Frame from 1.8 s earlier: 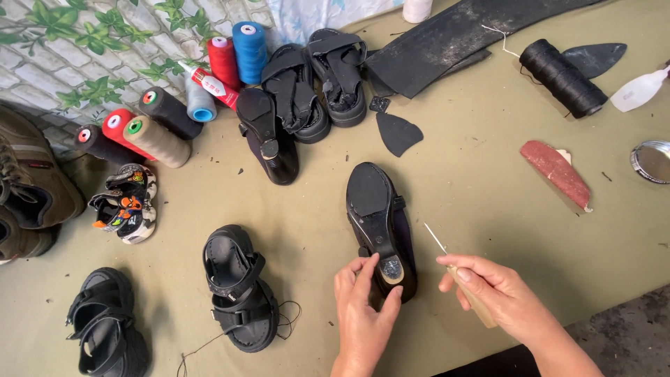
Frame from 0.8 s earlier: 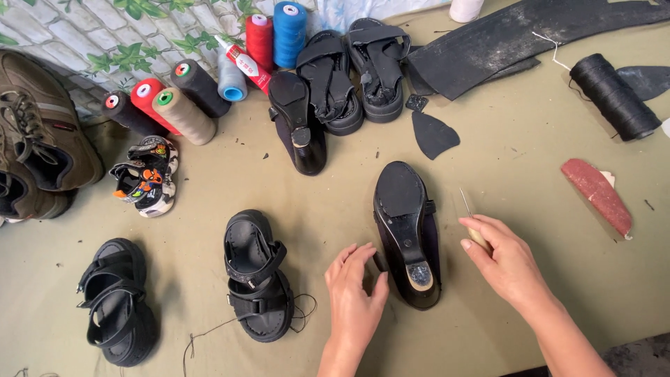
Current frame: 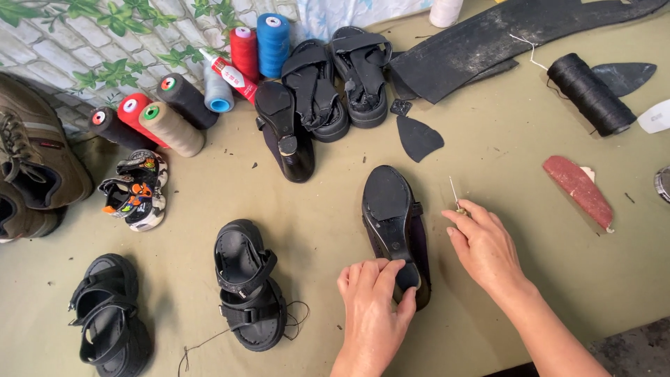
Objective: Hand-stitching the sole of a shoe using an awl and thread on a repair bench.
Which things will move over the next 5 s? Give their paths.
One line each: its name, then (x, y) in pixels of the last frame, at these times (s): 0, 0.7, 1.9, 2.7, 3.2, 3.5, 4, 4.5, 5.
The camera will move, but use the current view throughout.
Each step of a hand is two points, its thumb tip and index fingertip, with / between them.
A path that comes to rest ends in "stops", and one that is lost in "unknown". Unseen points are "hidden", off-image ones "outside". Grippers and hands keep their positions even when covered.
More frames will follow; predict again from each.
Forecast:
wooden-handled awl: (463, 215) (482, 269) (442, 262) (424, 265) (424, 264) (418, 261) (433, 263) (455, 261) (455, 266)
right hand: (456, 231)/(446, 214) (479, 254)/(483, 208) (438, 223)/(450, 264) (419, 228)/(425, 274) (419, 226)/(422, 274) (406, 227)/(415, 266) (429, 232)/(433, 272) (470, 225)/(458, 265) (473, 229)/(463, 269)

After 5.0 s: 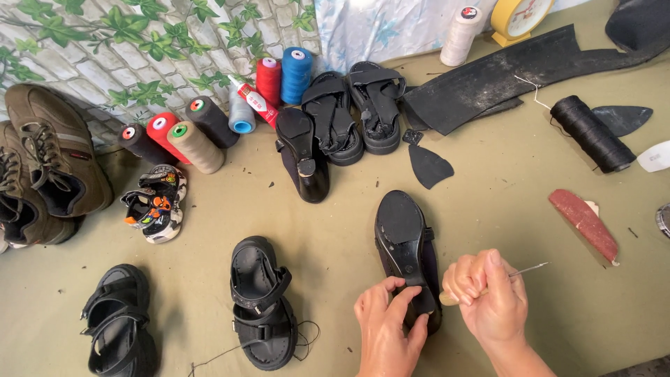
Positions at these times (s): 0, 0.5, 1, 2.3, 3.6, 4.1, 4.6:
wooden-handled awl: (473, 289) (500, 306) (433, 287) (438, 280) (414, 171) (398, 159) (479, 205)
left hand: (422, 316)/(418, 289) (432, 322)/(419, 284) (429, 320)/(420, 287) (432, 319)/(422, 290) (413, 239)/(384, 203) stops
right hand: (491, 254)/(481, 292) (525, 266)/(512, 304) (434, 247)/(435, 283) (436, 247)/(436, 281) (409, 136)/(411, 169) (399, 129)/(392, 159) (485, 160)/(486, 168)

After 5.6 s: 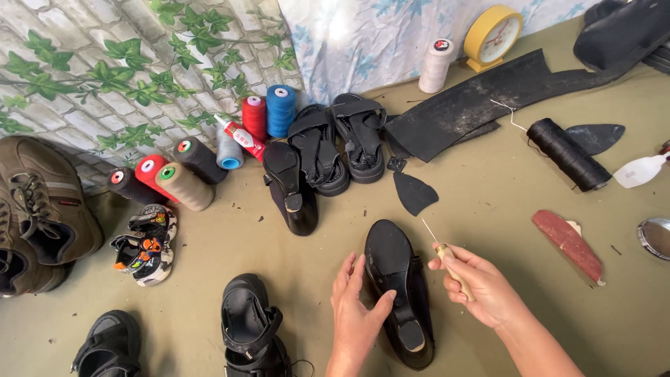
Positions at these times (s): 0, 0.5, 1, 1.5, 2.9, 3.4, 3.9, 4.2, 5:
wooden-handled awl: (451, 266) (441, 265) (444, 263) (438, 254) (432, 255) (412, 214) (381, 219) (364, 221) (419, 189)
left hand: (390, 293)/(363, 257) (397, 278)/(389, 249) (397, 269)/(392, 250) (385, 251)/(390, 244) (382, 282)/(383, 266) (372, 304)/(386, 275) (380, 319)/(390, 280) (375, 320)/(387, 279) (367, 314)/(385, 274)
right hand: (445, 257)/(432, 249) (438, 267)/(429, 254) (442, 263)/(433, 251) (436, 257)/(428, 245) (431, 256)/(428, 252) (419, 226)/(427, 216) (383, 211)/(379, 192) (358, 208)/(354, 190) (424, 179)/(426, 165)

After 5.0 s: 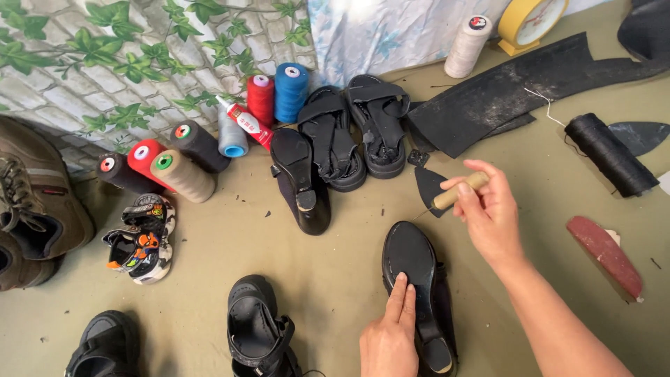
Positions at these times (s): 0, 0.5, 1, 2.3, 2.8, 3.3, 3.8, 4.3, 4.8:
wooden-handled awl: (454, 195) (425, 213) (464, 202) (502, 280) (495, 304) (490, 306) (488, 321) (488, 315) (483, 318)
left hand: (385, 326)/(407, 284) (385, 328)/(408, 285) (404, 307)/(409, 286) (413, 286)/(412, 269) (412, 287)/(411, 272) (411, 286)/(410, 272) (404, 285)/(406, 299) (408, 291)/(415, 277) (405, 291)/(414, 277)
right hand: (462, 185)/(464, 167) (428, 205)/(428, 182) (470, 198)/(471, 173) (496, 289)/(512, 266) (492, 312)/(506, 290) (489, 314)/(501, 296) (486, 323)/(495, 306) (488, 320)/(495, 304) (484, 326)/(488, 309)

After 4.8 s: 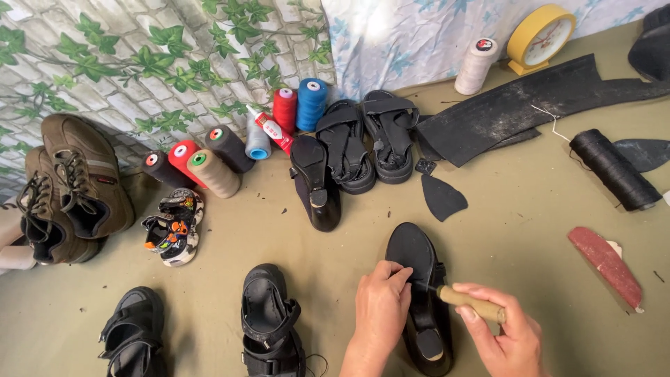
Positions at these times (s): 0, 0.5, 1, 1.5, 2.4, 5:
wooden-handled awl: (464, 301) (492, 242) (492, 237) (484, 246) stops
black heeled shoe: (420, 297) (420, 299) (416, 297) (416, 297) (379, 288) (269, 204)
small black rubber heel tip: (429, 343) (429, 343) (429, 343) (429, 343) (352, 336) (258, 224)
left hand: (400, 283)/(409, 270) (395, 290)/(401, 273) (442, 366)/(388, 310) (453, 350)/(400, 316) (372, 344)/(345, 308) (140, 173)/(62, 166)
right hand: (466, 310)/(471, 295) (505, 244)/(505, 235) (497, 255)/(493, 242) (487, 272)/(485, 254) (527, 284)/(523, 273) unknown

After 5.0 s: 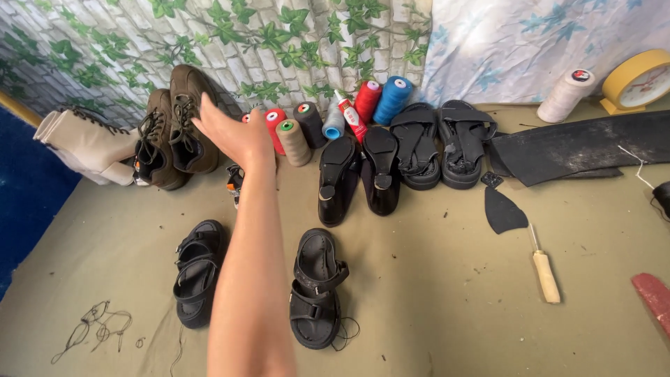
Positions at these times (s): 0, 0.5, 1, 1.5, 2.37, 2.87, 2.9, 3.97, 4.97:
wooden-handled awl: (543, 269) (543, 269) (543, 269) (543, 269) (543, 269) (543, 269) (543, 269) (521, 289) (494, 348)
black strap sandal: (317, 288) (317, 288) (311, 280) (442, 272) (446, 276) (442, 290) (443, 291) (450, 274) (459, 276)
black stitching thread: (345, 330) (345, 330) (235, 328) (338, 313) (566, 362) (573, 317) (583, 293) stops
left hand: (258, 118)/(211, 96) (336, 276)/(323, 252) (298, 265)/(295, 261) (418, 252)/(414, 256) (440, 253)/(438, 253) (436, 263)/(426, 261) (438, 265)/(429, 262) (449, 243)/(444, 217) (426, 312)/(417, 294)

